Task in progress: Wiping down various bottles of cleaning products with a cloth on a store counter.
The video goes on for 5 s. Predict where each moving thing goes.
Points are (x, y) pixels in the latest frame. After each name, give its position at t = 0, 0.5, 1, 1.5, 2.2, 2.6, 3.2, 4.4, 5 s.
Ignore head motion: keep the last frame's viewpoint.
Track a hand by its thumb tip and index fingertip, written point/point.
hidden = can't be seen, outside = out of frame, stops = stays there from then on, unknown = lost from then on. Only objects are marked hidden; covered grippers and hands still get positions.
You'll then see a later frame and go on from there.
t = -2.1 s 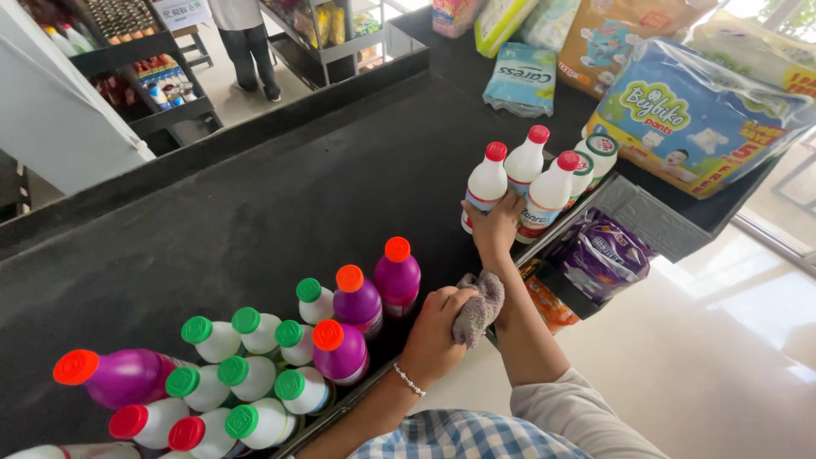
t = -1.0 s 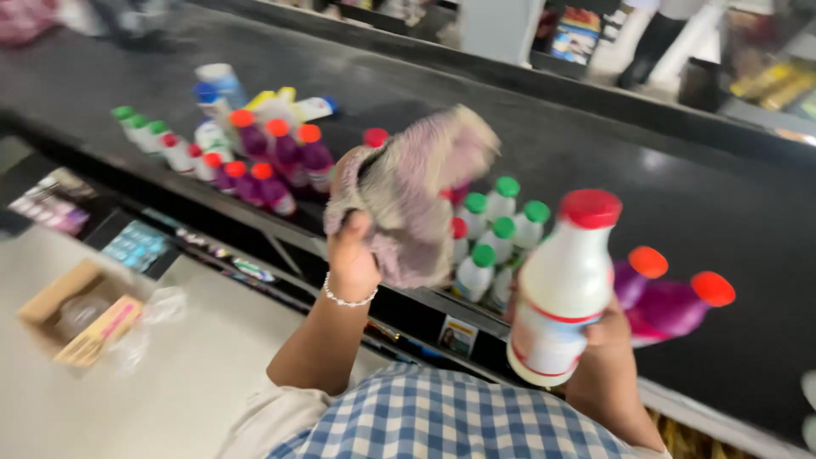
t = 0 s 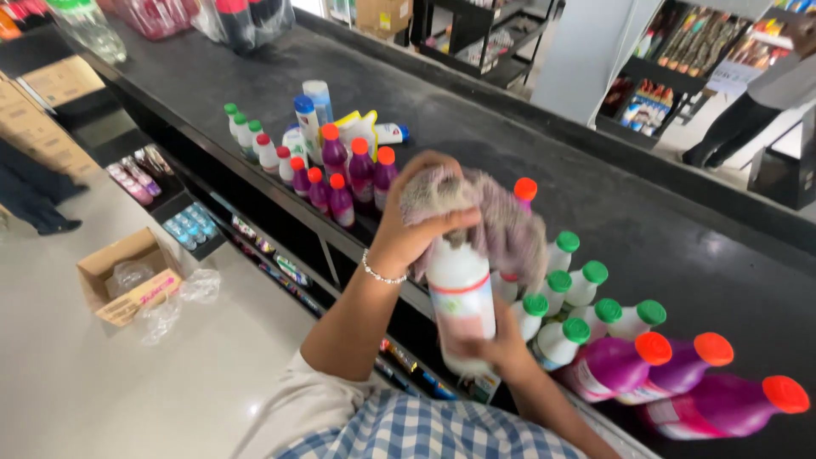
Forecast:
gray-purple cloth: (478, 217) (466, 204) (474, 256) (484, 200) (491, 293) (397, 345) (330, 298) (638, 125) (632, 198)
white bleach bottle with red cap: (462, 296) (482, 312) (476, 323) (494, 327) (604, 227) (445, 275) (389, 340) (590, 167) (572, 186)
left hand: (474, 220)/(455, 177) (476, 262)/(482, 242) (492, 268)/(481, 212) (427, 211)/(465, 178) (513, 349)/(511, 318) (380, 295)/(395, 281) (339, 316)/(318, 282) (633, 140)/(648, 115) (622, 209)/(647, 190)
right hand: (465, 348)/(453, 297) (523, 300)/(455, 303) (482, 353)/(472, 287) (506, 378)/(501, 320) (555, 298)/(551, 260) (401, 330)/(419, 267) (370, 393)/(354, 350) (597, 304)/(611, 283) (631, 315)/(649, 300)

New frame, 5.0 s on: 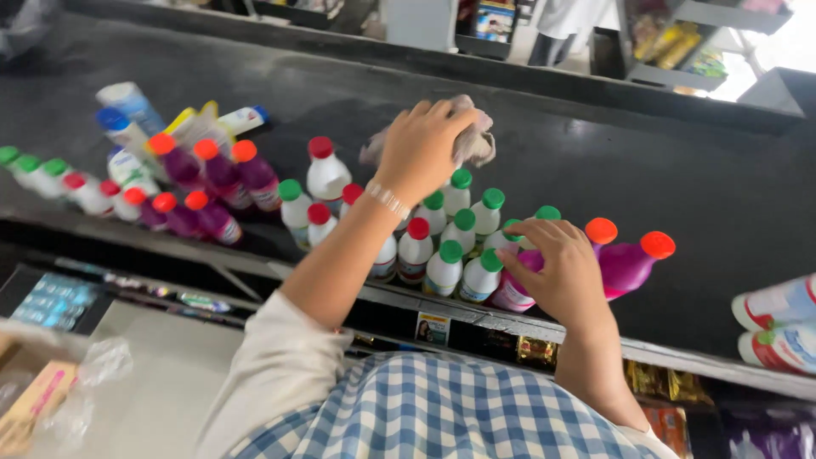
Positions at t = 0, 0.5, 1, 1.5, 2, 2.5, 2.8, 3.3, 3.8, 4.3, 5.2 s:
gray-purple cloth: (464, 135) (767, 313) (748, 334) (720, 350) (402, 257) (207, 347) (171, 365) (240, 389) (306, 319) (242, 316) (221, 381)
white bleach bottle with red cap: (430, 124) (426, 141) stops
white bleach bottle with red cap: (783, 349) (783, 349) outside outside (561, 291) (284, 407) (268, 395) (307, 419) (284, 274) (311, 371) (209, 277)
left hand: (460, 149)/(474, 124) (696, 359)/(770, 316) (696, 355)/(755, 334) (696, 352)/(742, 318) (331, 283)/(383, 213) (148, 381)/(106, 320) (231, 366)/(164, 344) (228, 403)/(207, 387) (328, 348)/(294, 326) (248, 314)/(193, 276) (284, 374)/(216, 379)
right hand: (500, 254)/(510, 232) (636, 301)/(691, 282) outside outside (567, 348)/(514, 263) (321, 396)/(279, 346) (295, 388)/(268, 338) (344, 397)/(289, 379) (342, 281)/(322, 275) (337, 351)/(317, 302) (289, 249)/(245, 257)

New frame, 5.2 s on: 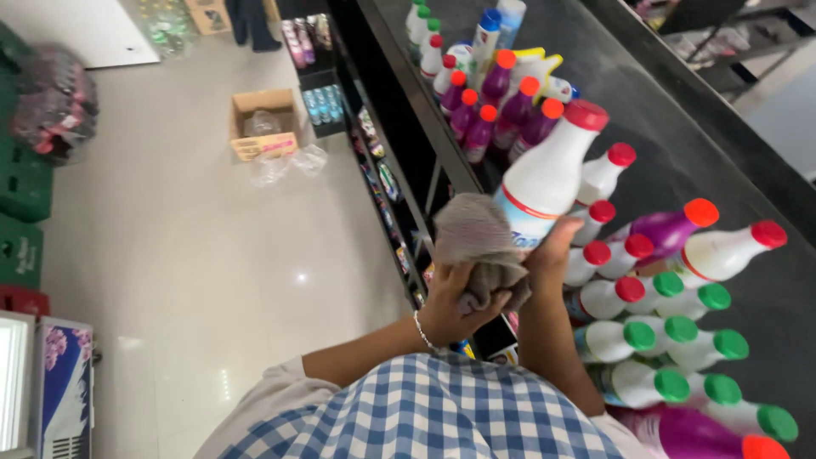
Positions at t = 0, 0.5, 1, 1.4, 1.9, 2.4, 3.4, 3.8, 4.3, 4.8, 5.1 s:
gray-purple cloth: (479, 249) (423, 318) (472, 196) (501, 212) (546, 179) (598, 180) (580, 230) (636, 247) (693, 258) outside outside
white bleach bottle with red cap: (541, 185) (443, 249) (442, 258) (452, 282) (492, 265) (524, 286) (513, 310) (554, 332) (581, 342) outside (778, 333)
left hand: (506, 290)/(487, 245) (418, 253)/(441, 258) (450, 225)/(444, 187) (481, 226)/(467, 195) (551, 237)/(525, 160) (574, 270)/(578, 179) (561, 238)/(564, 196) (622, 274)/(640, 230) (704, 290)/(729, 255) outside outside
right hand: (573, 222)/(528, 193) (425, 292)/(454, 220) (428, 302)/(441, 234) (457, 318)/(438, 262) (481, 285)/(495, 239) (515, 313)/(543, 253) (517, 359)/(503, 299) (572, 393)/(553, 336) (651, 432)/(646, 363) outside/(780, 454) (777, 450)/outside

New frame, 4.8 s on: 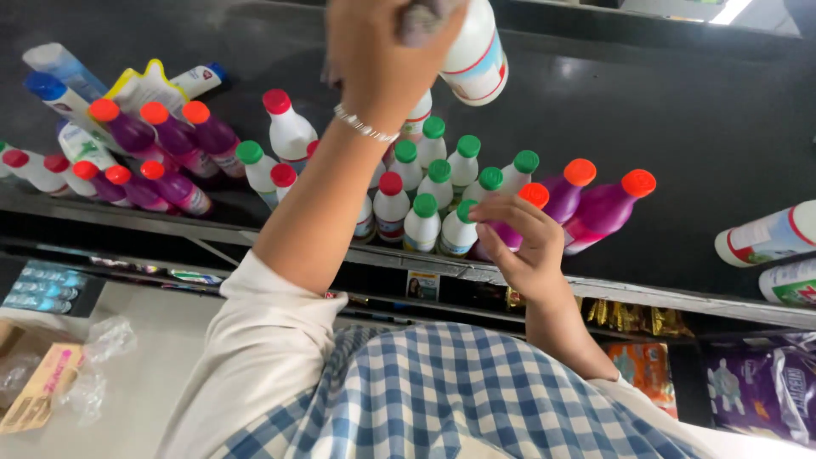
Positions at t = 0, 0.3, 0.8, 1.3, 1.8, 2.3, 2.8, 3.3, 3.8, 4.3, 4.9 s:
gray-purple cloth: (421, 20) (475, 45) (522, 56) (693, 265) (717, 256) (705, 240) (690, 247) (359, 228) (215, 282) (146, 208) (194, 186)
white bleach bottle with red cap: (473, 54) (459, 97) stops
white bleach bottle with red cap: (770, 237) (770, 237) (770, 237) (770, 237) (800, 198) (792, 196) (795, 193) (516, 192) (313, 285) (328, 266) (330, 266)
left hand: (465, 2)/outside (481, 56)/(487, 28) (504, 82)/(527, 40) (673, 289)/(713, 229) (662, 278)/(717, 242) (678, 265)/(706, 227) (654, 257)/(687, 224) (360, 263)/(357, 204) (178, 296)/(165, 283) (198, 258)/(151, 225) (216, 242)/(176, 193)
right hand: (482, 224)/(480, 210) (484, 203)/(492, 178) (477, 204)/(505, 156) (677, 270)/(711, 259) (764, 191)/outside (770, 179)/outside outside/(806, 187) (540, 225)/(478, 180) (307, 346)/(271, 287) (318, 292)/(289, 278) (315, 243)/(285, 258)

